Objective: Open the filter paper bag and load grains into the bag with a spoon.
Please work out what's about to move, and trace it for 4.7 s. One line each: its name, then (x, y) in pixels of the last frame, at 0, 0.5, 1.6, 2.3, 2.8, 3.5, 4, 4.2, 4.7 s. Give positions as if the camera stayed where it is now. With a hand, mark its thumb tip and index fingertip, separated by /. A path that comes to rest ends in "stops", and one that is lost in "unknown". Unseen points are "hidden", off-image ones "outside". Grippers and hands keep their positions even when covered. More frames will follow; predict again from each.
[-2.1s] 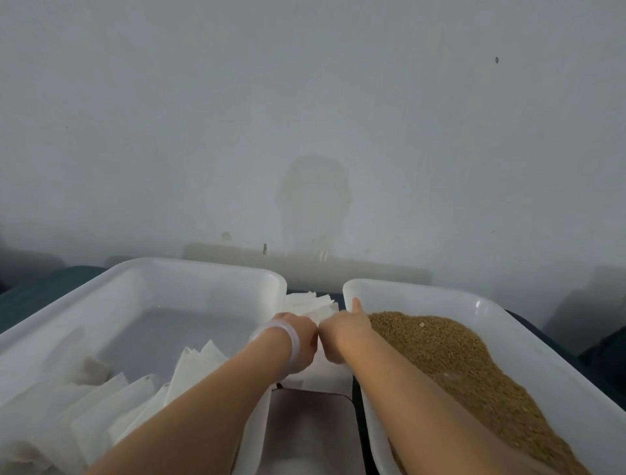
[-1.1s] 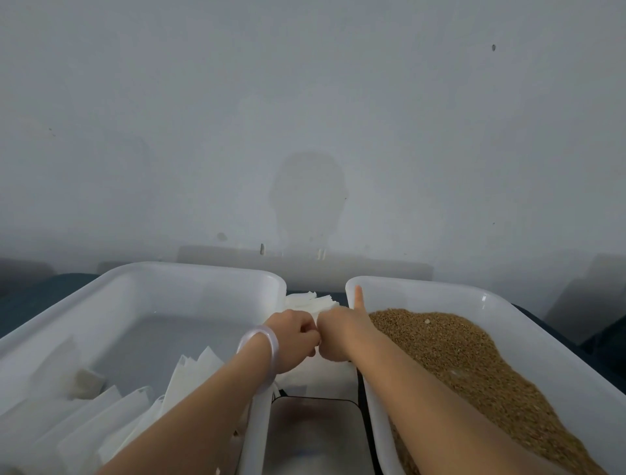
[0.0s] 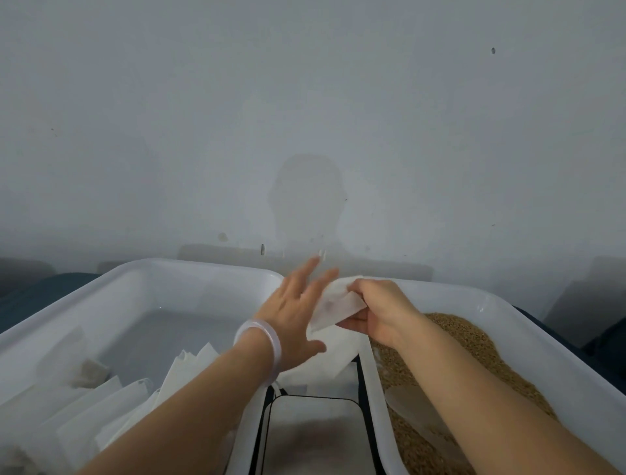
white filter paper bag: (335, 308) (336, 313) (362, 351) (342, 363) (343, 361) (344, 358) (346, 355) (344, 349) (401, 331)
clear plastic scoop: (430, 423) (430, 423) (430, 423) (430, 423) (466, 382) (458, 419) (465, 432) (459, 420) (475, 395)
left hand: (326, 337)/(339, 267) (326, 304)/(347, 311) (360, 363)/(363, 340) (375, 352)/(370, 369) (356, 338)/(361, 339) (375, 368)/(363, 351) (376, 366)/(362, 344) (375, 357)/(363, 346) (438, 343)/(412, 315)
right hand: (346, 289)/(339, 288) (363, 283)/(353, 280) (365, 326)/(364, 337) (451, 401)/(449, 380) (504, 413)/(513, 401) (500, 441)/(475, 422) (502, 460)/(482, 432) (483, 430)/(475, 406) (491, 398)/(478, 373)

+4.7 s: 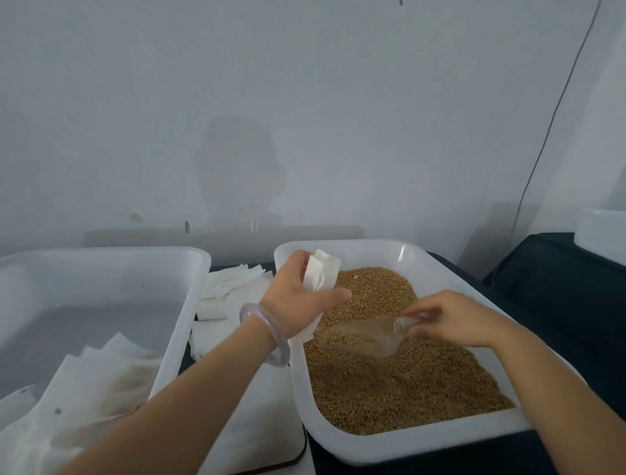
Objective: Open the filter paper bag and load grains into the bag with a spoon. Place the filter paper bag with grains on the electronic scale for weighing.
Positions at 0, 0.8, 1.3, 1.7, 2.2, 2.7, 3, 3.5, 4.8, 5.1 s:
white filter paper bag: (317, 286) (333, 303) (341, 317) (346, 323) (346, 325) (342, 323) (340, 327) (338, 333) (249, 299) (231, 359)
clear plastic scoop: (389, 333) (424, 291) (413, 296) (416, 299) (399, 290) (390, 280) (390, 272) (398, 277) (342, 372) (342, 372)
left hand: (350, 291)/(326, 270) (352, 317)/(334, 286) (367, 334)/(345, 297) (380, 342)/(353, 312) (377, 341)/(342, 304) (372, 329)/(341, 300) (370, 321)/(332, 306) (358, 312)/(331, 308) (275, 251)/(259, 261) (258, 345)/(247, 302)
right hand: (403, 332)/(393, 313) (449, 297)/(436, 278) (430, 293)/(427, 268) (431, 299)/(427, 270) (410, 282)/(401, 250) (406, 275)/(395, 245) (409, 271)/(400, 246) (422, 278)/(411, 257) (240, 287)/(234, 284) (233, 357)/(243, 348)

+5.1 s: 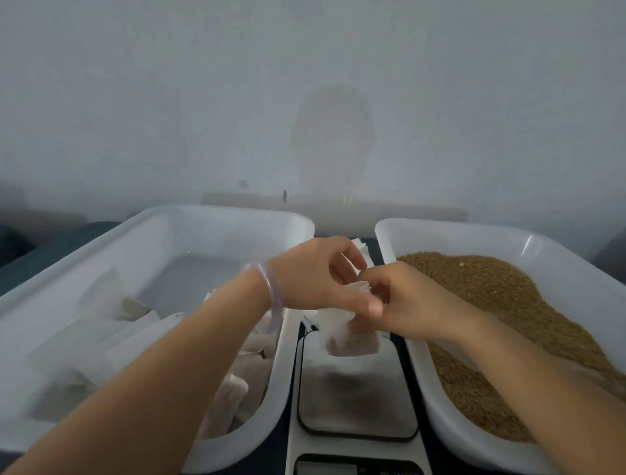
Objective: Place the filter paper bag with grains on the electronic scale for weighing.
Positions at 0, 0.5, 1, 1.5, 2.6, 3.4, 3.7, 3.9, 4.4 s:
white filter paper bag: (350, 325) (357, 351) (357, 343) (361, 342) (365, 343) stops
left hand: (385, 317)/(368, 272) (349, 350)/(344, 342) (347, 334)/(334, 323) (349, 337)/(336, 323) (352, 339)/(343, 326) stops
right hand: (349, 324)/(363, 317) (359, 358)/(378, 348) (362, 463)/(372, 466) outside outside/(378, 436) outside/(390, 438) outside/(389, 437) outside/(390, 437) outside/(395, 450)

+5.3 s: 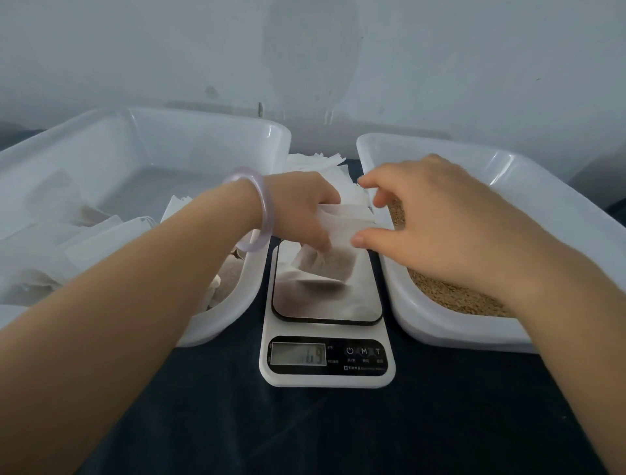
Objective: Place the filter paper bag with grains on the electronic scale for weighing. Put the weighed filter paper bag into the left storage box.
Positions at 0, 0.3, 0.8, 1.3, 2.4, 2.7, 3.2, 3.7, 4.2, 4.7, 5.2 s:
white filter paper bag: (335, 243) (335, 245) (338, 246) (338, 244) (326, 260) (326, 257) (327, 257) (326, 259) (350, 197) (358, 207) (355, 182)
left hand: (328, 247)/(317, 230) (328, 247)/(317, 229) (331, 249)/(320, 231) (332, 249)/(321, 232) (336, 268)/(328, 246) (343, 260)/(339, 237) (343, 258)/(339, 234) (343, 256)/(340, 235) (368, 204)/(363, 177) (371, 247)/(390, 227) (362, 239)/(366, 215)
right hand: (346, 222)/(355, 178) (334, 344)/(347, 317) (375, 391)/(350, 330) (360, 258)/(363, 196) (323, 259)/(340, 245) (321, 257)/(322, 214) (322, 255)/(321, 211) (325, 252)/(325, 218) (363, 169)/(365, 163) (374, 174)/(359, 180) (478, 273)/(471, 261)

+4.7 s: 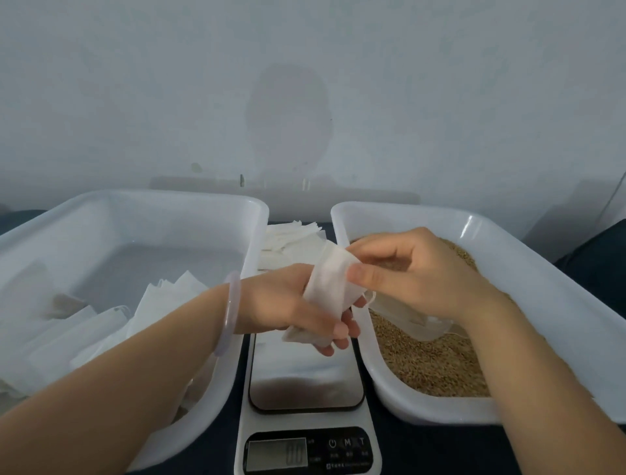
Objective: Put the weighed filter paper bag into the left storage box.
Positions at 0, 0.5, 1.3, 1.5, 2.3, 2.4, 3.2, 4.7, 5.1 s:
white filter paper bag: (328, 294) (326, 264) (318, 256) (321, 258) (385, 254) (388, 255) (393, 258) (376, 219) (316, 288)
clear plastic scoop: (430, 321) (439, 321) (434, 298) (437, 297) (479, 226) (483, 225) (489, 216) (443, 325) (443, 325)
left hand: (344, 331)/(361, 309) (336, 321)/(339, 293) (332, 309)/(332, 280) (341, 312)/(338, 273) (378, 273)/(385, 250) (378, 272)/(383, 248) (381, 272)/(387, 249) (420, 240)/(409, 236) (322, 296)/(294, 292)
right hand: (337, 270)/(327, 269) (456, 338)/(448, 325) (452, 307)/(444, 283) (452, 305)/(441, 280) (496, 241)/(491, 216) (511, 240)/(504, 212) (517, 211)/(500, 190) (418, 259)/(384, 213) (287, 281)/(317, 276)

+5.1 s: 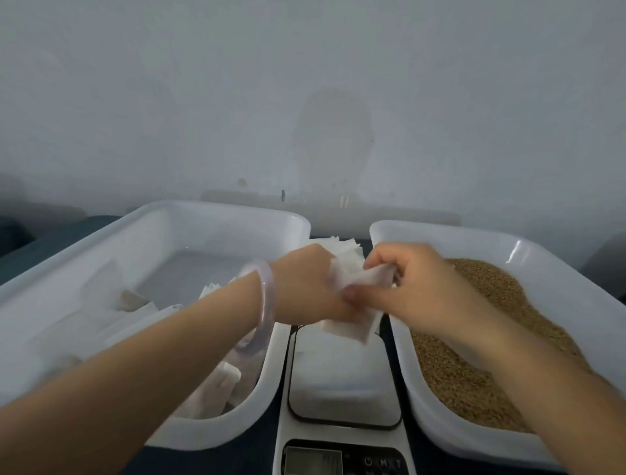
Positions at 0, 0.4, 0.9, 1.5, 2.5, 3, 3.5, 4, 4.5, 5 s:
white filter paper bag: (360, 304) (336, 347) (338, 348) (339, 350) (341, 340) (341, 318) (237, 242) (255, 278) (221, 256) (134, 291)
left hand: (364, 312)/(339, 305) (339, 338)/(315, 334) (340, 346)/(315, 337) (348, 353)/(326, 344) (348, 355)/(347, 316) (344, 329)/(331, 316) (225, 235)/(223, 248) (252, 280)/(250, 285) (206, 248)/(208, 251) (117, 282)/(118, 289)
right hand: (334, 295)/(361, 292) (337, 365)/(354, 345) (345, 367)/(361, 351) (345, 362)/(351, 346) (336, 362)/(328, 305) (335, 304)/(331, 258) (351, 261)/(358, 230) (347, 271)/(345, 245) stops

